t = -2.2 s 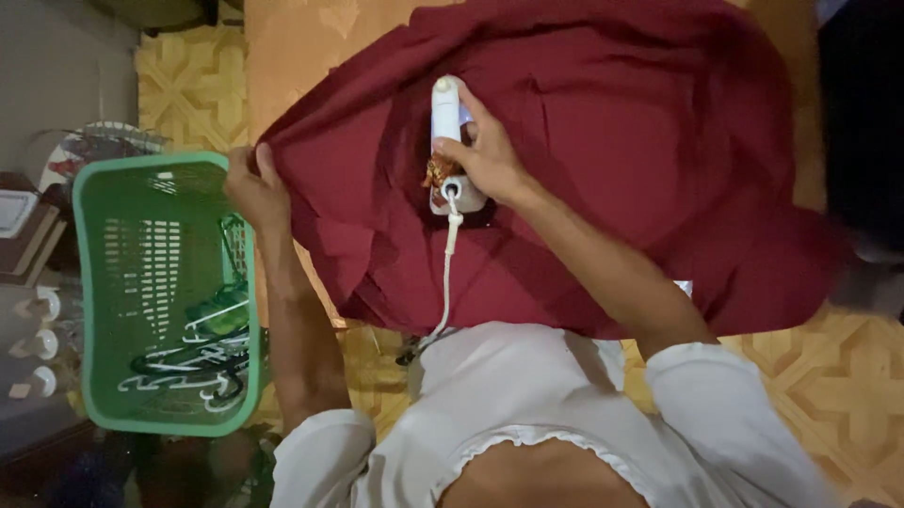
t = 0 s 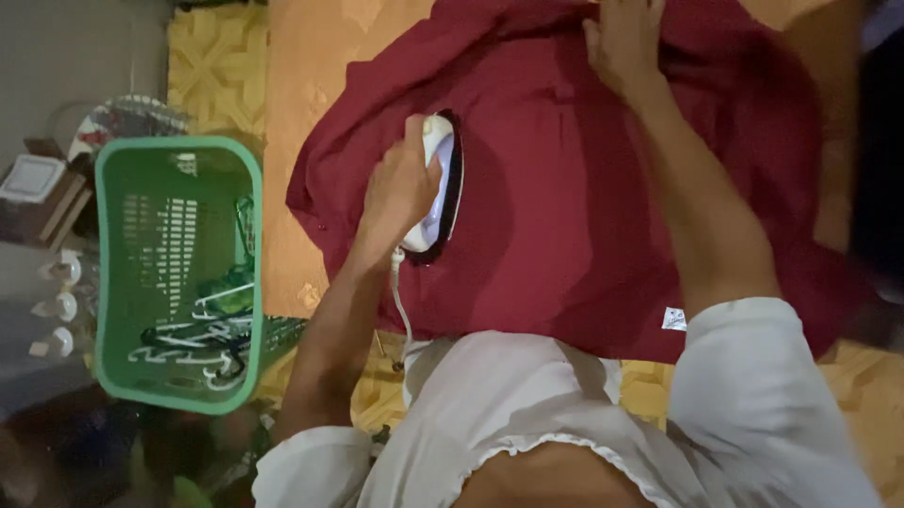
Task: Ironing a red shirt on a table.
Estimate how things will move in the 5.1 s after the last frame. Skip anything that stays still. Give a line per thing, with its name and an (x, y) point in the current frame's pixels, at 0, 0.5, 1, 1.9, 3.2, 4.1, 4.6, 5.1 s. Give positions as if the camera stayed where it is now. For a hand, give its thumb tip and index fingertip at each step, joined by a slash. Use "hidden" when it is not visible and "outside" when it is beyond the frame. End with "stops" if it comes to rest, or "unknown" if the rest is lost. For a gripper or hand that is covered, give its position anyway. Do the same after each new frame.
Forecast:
white and black clothes iron: (429, 183) (436, 172) (439, 146) (446, 166) (474, 191) (214, 61) (236, 70) (243, 91)
red shirt: hidden (567, 182) (568, 181) (568, 179) (566, 177) (557, 174) stops
left hand: (432, 154)/(419, 123) (436, 140)/(424, 110) (430, 114)/(423, 86) (446, 141)/(441, 106) (449, 191)/(442, 155) (189, 81)/(163, 91) (224, 101)/(206, 105) (250, 121)/(241, 122)

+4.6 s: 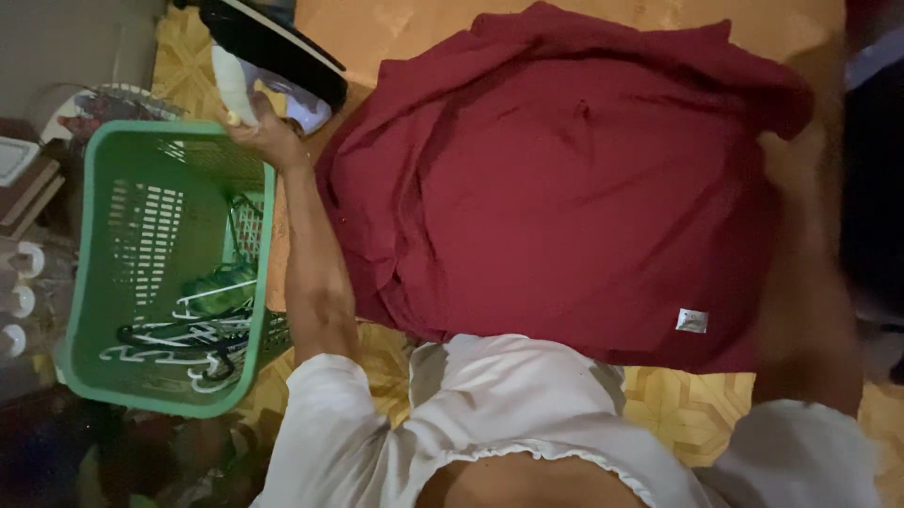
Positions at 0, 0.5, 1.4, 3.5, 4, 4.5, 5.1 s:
white and black clothes iron: (274, 63) (280, 84) (292, 85) stops
red shirt: (565, 189) (564, 183) (577, 191) (603, 160) (606, 132) (594, 124) (590, 132)
left hand: (257, 93)/(237, 96) (283, 114)/(271, 115) (428, 119)/(423, 110) (423, 11)/outside outside (419, 60)/(403, 56) (403, 208)/(384, 224)
right hand: (770, 135)/(792, 98) (774, 135)/(770, 123) (749, 121)/(748, 125) unknown

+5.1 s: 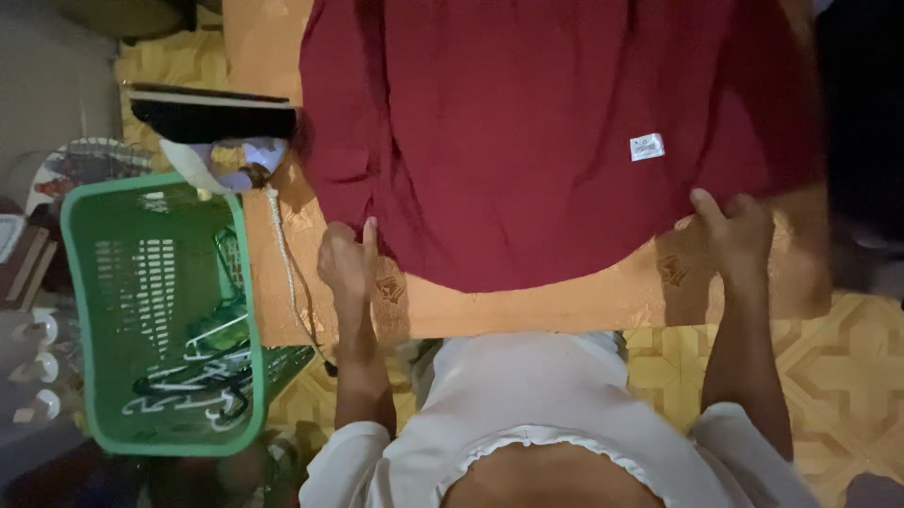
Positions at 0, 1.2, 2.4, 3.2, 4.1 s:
red shirt: (544, 106) (544, 107) (544, 122) stops
left hand: (368, 221)/(353, 241) (363, 242)/(329, 233) (359, 281)/(359, 267) (432, 182)/(383, 150) (439, 276)/(410, 235)
right hand: (698, 196)/(720, 225) (690, 225)/(693, 212) (693, 258)/(695, 246) (622, 149)/(667, 117) (600, 204)/(633, 158)

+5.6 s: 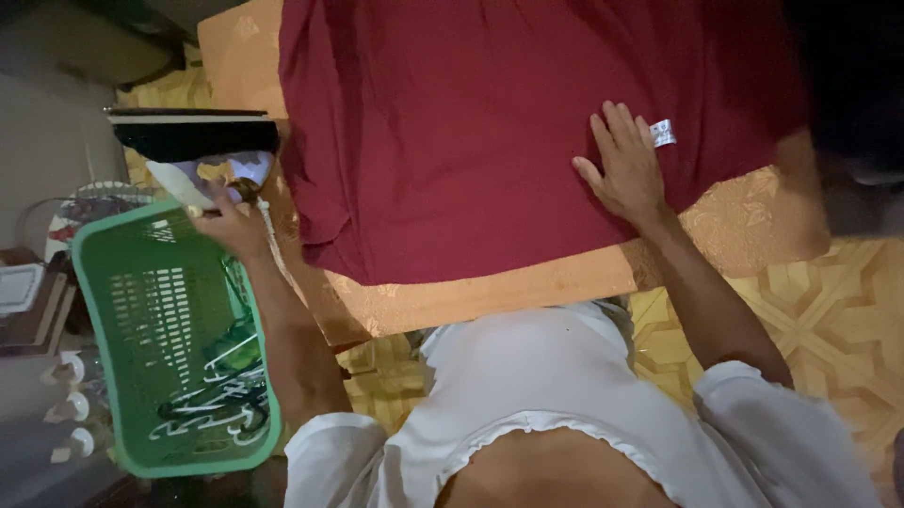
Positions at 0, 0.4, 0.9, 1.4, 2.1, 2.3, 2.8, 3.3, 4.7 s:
white and black clothes iron: (195, 152) (174, 115) (425, 223) (411, 202) (447, 187) (446, 147) (451, 176) (465, 157) (506, 144)
left hand: (219, 177)/(201, 190) (153, 127)/(129, 138) (423, 202)/(395, 192) (412, 176)/(387, 182) (443, 158)/(419, 166) (445, 104)/(420, 102) (443, 138)/(420, 137) (461, 119)/(436, 116) (518, 103)/(499, 93)
right hand: (575, 158)/(594, 118) (576, 159)/(594, 117) (573, 159)/(592, 118) (573, 160)/(592, 119) (587, 142)/(606, 108) (633, 83)/(650, 51) (693, 80)/(697, 60) (708, 98)/(743, 67) (703, 201)/(721, 202)

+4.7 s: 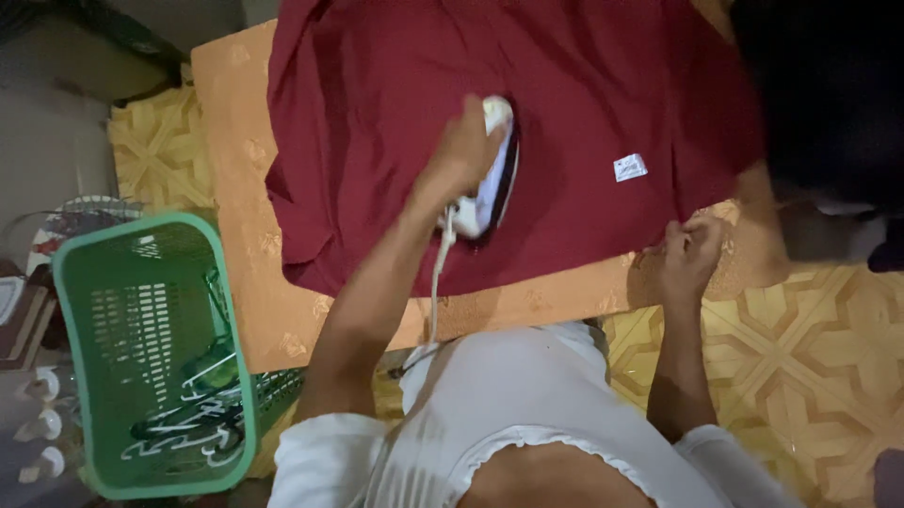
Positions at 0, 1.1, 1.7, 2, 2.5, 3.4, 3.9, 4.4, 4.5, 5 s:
white and black clothes iron: (483, 169) (518, 162) (520, 165) (511, 143) (524, 127) (537, 166) (517, 164) (494, 214) (493, 209) (509, 201)
left hand: (495, 131)/(477, 121) (542, 115)/(526, 112) (553, 126)/(530, 117) (536, 94)/(516, 91) (559, 84)/(543, 66) (586, 142)/(572, 127) (568, 131)/(548, 122) (539, 207)/(521, 194) (539, 190)/(520, 179) (557, 181)/(542, 170)
right hand: (673, 226)/(689, 226) (676, 231)/(683, 214) (680, 160)/(701, 143) (635, 106)/(681, 86) (685, 90)/(691, 102) (677, 106)/(684, 119) (684, 198)/(712, 211) (668, 218)/(682, 229) (676, 221)/(686, 232) (664, 221)/(689, 210)

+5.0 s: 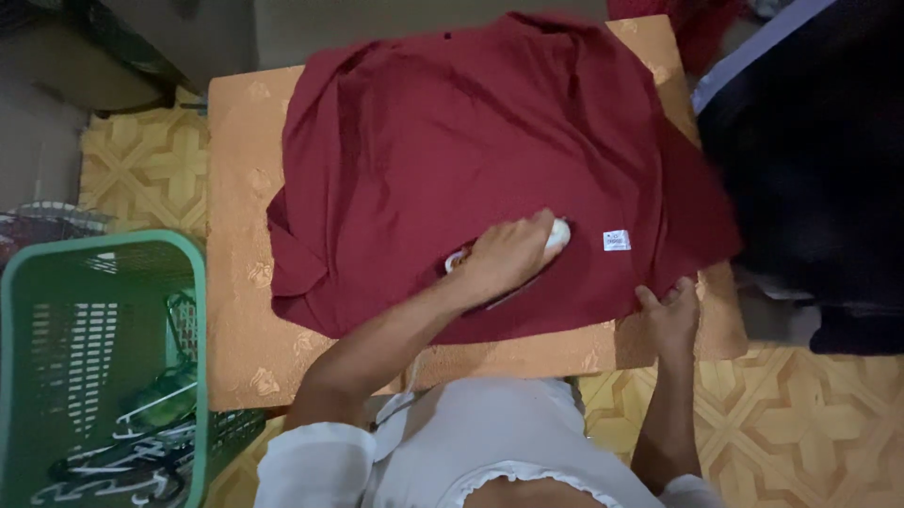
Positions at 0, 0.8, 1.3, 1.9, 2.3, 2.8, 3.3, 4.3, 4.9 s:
white and black clothes iron: (508, 258) (552, 263) (469, 218) (489, 189) (503, 227) (526, 199) (534, 197) (477, 207) (490, 157)
left hand: (555, 245)/(541, 234) (604, 258)/(593, 242) (494, 187)/(476, 175) (517, 148)/(498, 141) (540, 205)/(524, 191) (571, 169)/(552, 158) (574, 165)/(558, 156) (502, 174)/(482, 162) (511, 113)/(493, 108)

